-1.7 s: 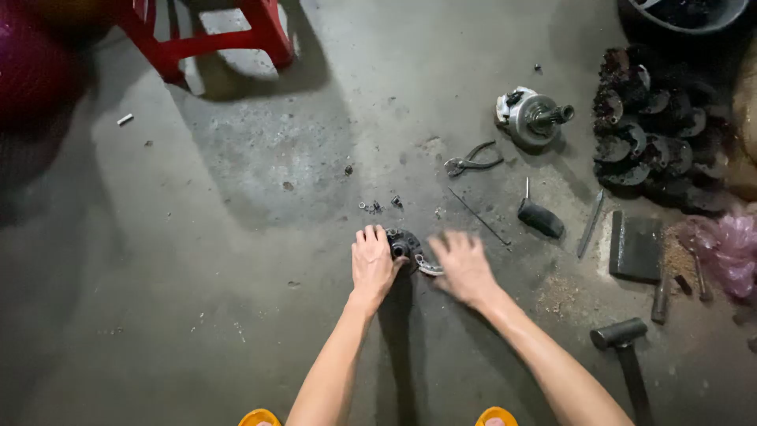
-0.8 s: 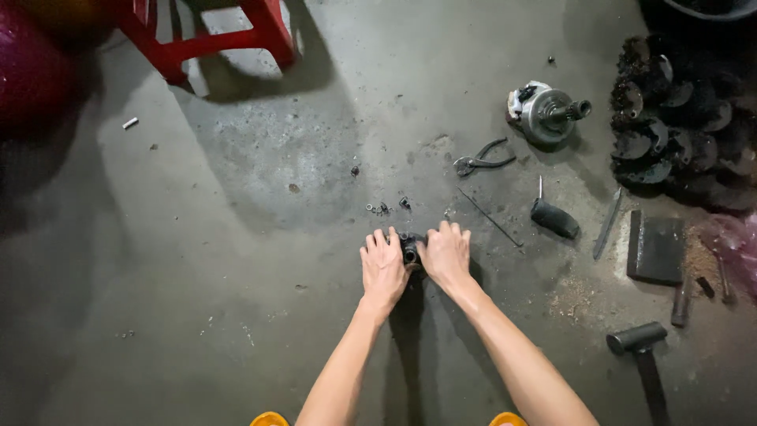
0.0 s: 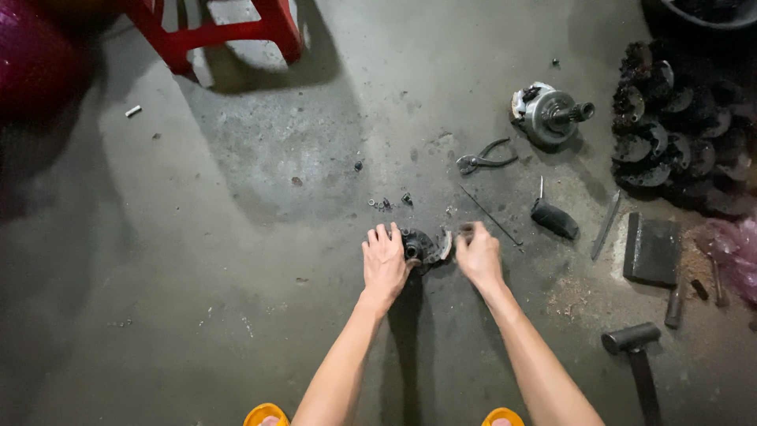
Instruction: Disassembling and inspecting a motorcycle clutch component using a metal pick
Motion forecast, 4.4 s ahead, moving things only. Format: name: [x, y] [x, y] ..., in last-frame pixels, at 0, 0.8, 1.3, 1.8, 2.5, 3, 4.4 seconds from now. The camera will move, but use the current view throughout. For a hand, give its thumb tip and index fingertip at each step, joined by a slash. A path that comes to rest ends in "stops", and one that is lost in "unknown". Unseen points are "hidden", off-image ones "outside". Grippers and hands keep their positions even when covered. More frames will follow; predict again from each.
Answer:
left hand: [416, 264]/[393, 226] [411, 271]/[384, 246] [387, 285]/[410, 230] [410, 287]/[395, 232] [412, 286]/[396, 232] [418, 293]/[400, 232] [415, 281]/[389, 225]
right hand: [458, 242]/[462, 229] [427, 234]/[423, 231] [423, 208]/[427, 203] [428, 247]/[426, 240] [428, 246]/[432, 246] [438, 281]/[449, 244] [479, 175]/[474, 148]

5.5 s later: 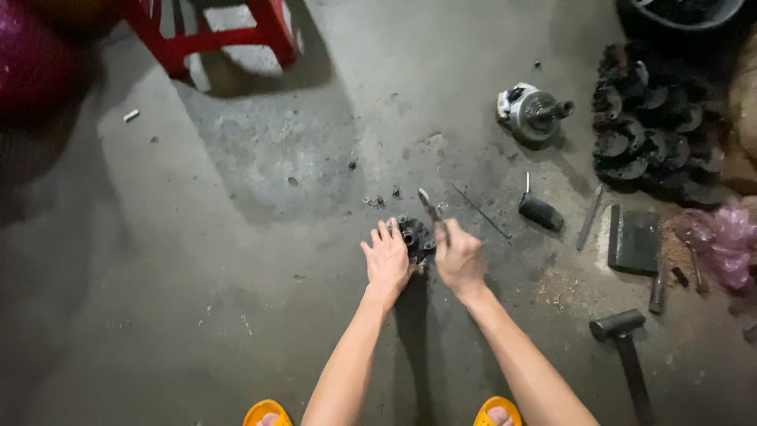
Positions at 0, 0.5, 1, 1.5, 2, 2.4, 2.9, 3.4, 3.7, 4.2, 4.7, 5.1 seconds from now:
round clutch shoe assembly: [410, 240] [412, 242] [418, 250] [449, 241] [450, 245] [455, 262] [443, 251] [448, 261] [438, 254] [440, 252] [399, 251] [408, 245]
metal pliers: [434, 215] [499, 232] stops
left hand: [410, 260]/[392, 222] [419, 276]/[392, 225] [425, 283]/[399, 227] [461, 285]/[433, 220] [466, 286]/[445, 213] [459, 297]/[464, 221] [468, 292]/[446, 212] [468, 304]/[441, 211] [450, 288]/[432, 216] [453, 288]/[438, 221] [419, 277]/[395, 223] [410, 276]/[390, 218]
right hand: [440, 226]/[436, 233] [474, 244]/[475, 224] [443, 229]/[446, 215] [463, 251]/[450, 212] [455, 266]/[452, 216] [471, 243]/[451, 247] [452, 270]/[447, 224] [457, 255]/[445, 264] [440, 271]/[444, 228] [443, 274]/[443, 229] [458, 261]/[461, 252] [443, 237]/[453, 228]

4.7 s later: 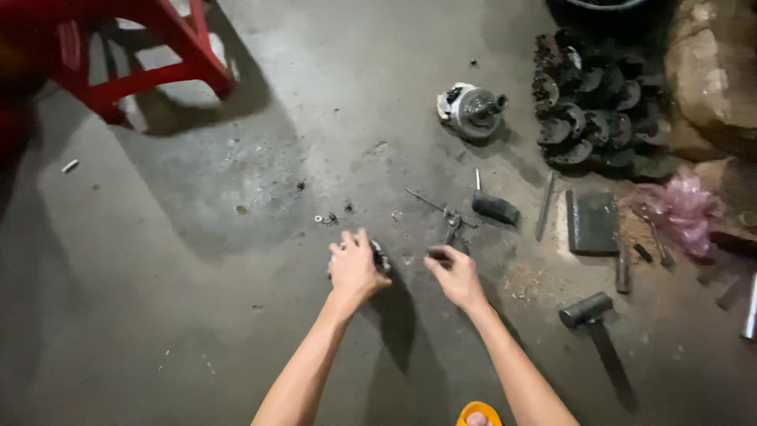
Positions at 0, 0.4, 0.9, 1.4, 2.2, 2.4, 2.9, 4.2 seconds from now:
round clutch shoe assembly: [365, 260] [374, 253] [374, 246] [377, 246] [379, 244] [378, 244] [376, 250] [393, 261]
metal pliers: [454, 233] [454, 233] [454, 233] [454, 233] [407, 228] [393, 235] [441, 233] [444, 243]
left hand: [389, 284]/[359, 233] [379, 284]/[353, 228] [387, 274]/[350, 226] [389, 272]/[354, 227] [387, 273]/[351, 228] [389, 272]/[353, 229] [391, 278]/[352, 234] [410, 298]/[388, 233]
right hand: [426, 263]/[428, 253] [407, 241]/[418, 230] [400, 231]/[425, 224] [388, 238]/[395, 234] [415, 239]/[414, 236] [404, 240]/[407, 243] [443, 243]/[454, 241] [400, 272]/[400, 234]

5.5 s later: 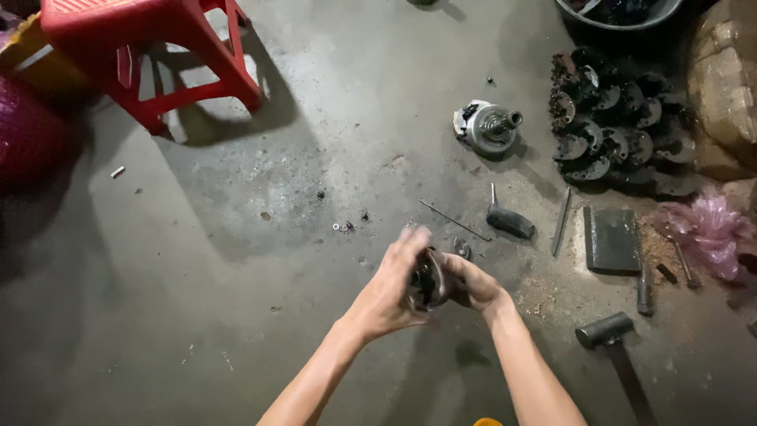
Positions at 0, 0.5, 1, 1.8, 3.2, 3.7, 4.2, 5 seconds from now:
round clutch shoe assembly: [427, 279] [423, 269] [429, 281] [425, 271] [389, 260] stops
left hand: [432, 319]/[425, 233] [435, 311]/[426, 234] [426, 311]/[435, 243] [435, 313]/[431, 239] [359, 251]/[352, 225] [348, 234]/[346, 229] [338, 228]/[334, 226] [381, 237]/[383, 230]
right hand: [441, 263]/[423, 264] [417, 307]/[430, 230] [449, 256]/[431, 263] [419, 310]/[429, 241] [450, 279]/[451, 276] [368, 230]/[374, 225] [356, 233]/[357, 227] [412, 261]/[411, 254]

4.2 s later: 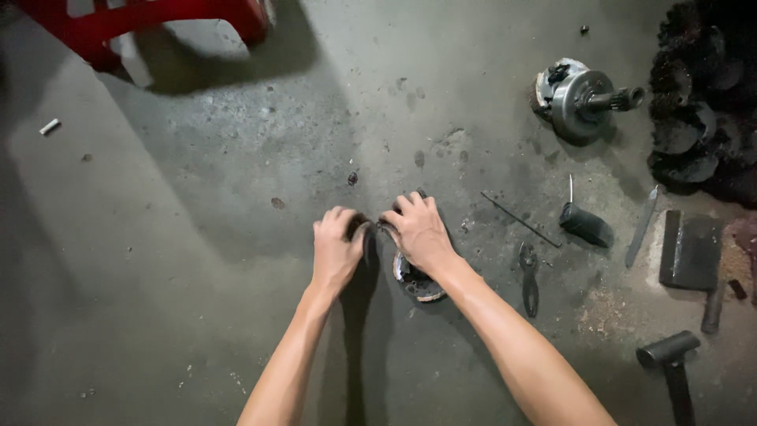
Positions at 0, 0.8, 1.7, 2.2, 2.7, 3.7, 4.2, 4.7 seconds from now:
metal pliers: [529, 276] [529, 276] [535, 266] [540, 261] [472, 255] [457, 285] [471, 271] [472, 269]
left hand: [368, 225]/[364, 224] [420, 235]/[423, 227] [354, 229]/[354, 224] [387, 224]/[383, 214] [418, 244]/[416, 235] [436, 265]/[434, 270] [433, 261]/[430, 261] [441, 267]/[439, 265]
right hand: [387, 228]/[388, 220] [458, 264]/[457, 258] [534, 259]/[566, 253] [531, 258]/[541, 255] [463, 255]/[455, 271] [451, 276]/[452, 310] [434, 273]/[437, 278] [444, 266]/[450, 275]

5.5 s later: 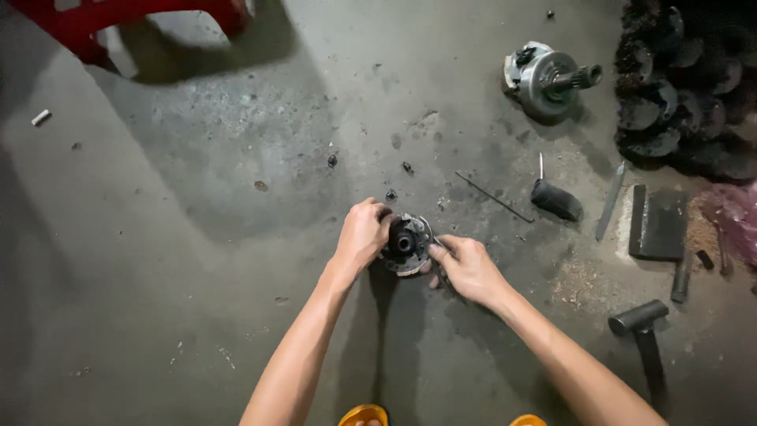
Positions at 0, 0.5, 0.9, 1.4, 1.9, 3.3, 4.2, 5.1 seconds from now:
round clutch shoe assembly: [405, 244] [407, 260] [415, 263] [412, 260] [411, 253] [405, 237] stops
metal pliers: [436, 244] [428, 257] [434, 253] [433, 250] [431, 243] [463, 226] [412, 231] [418, 238]
left hand: [393, 217]/[389, 223] [396, 246]/[393, 241] [405, 252]/[398, 247] [402, 247]/[398, 247] [401, 243]/[394, 232] [362, 195]/[366, 201] [404, 223]/[403, 218] [410, 227]/[408, 229]
right hand: [432, 247]/[426, 257] [423, 238]/[425, 257] [425, 241]/[431, 260] [424, 241]/[435, 256] [422, 235]/[431, 256] [451, 240]/[448, 251] [414, 241]/[416, 263] [422, 245]/[424, 260]

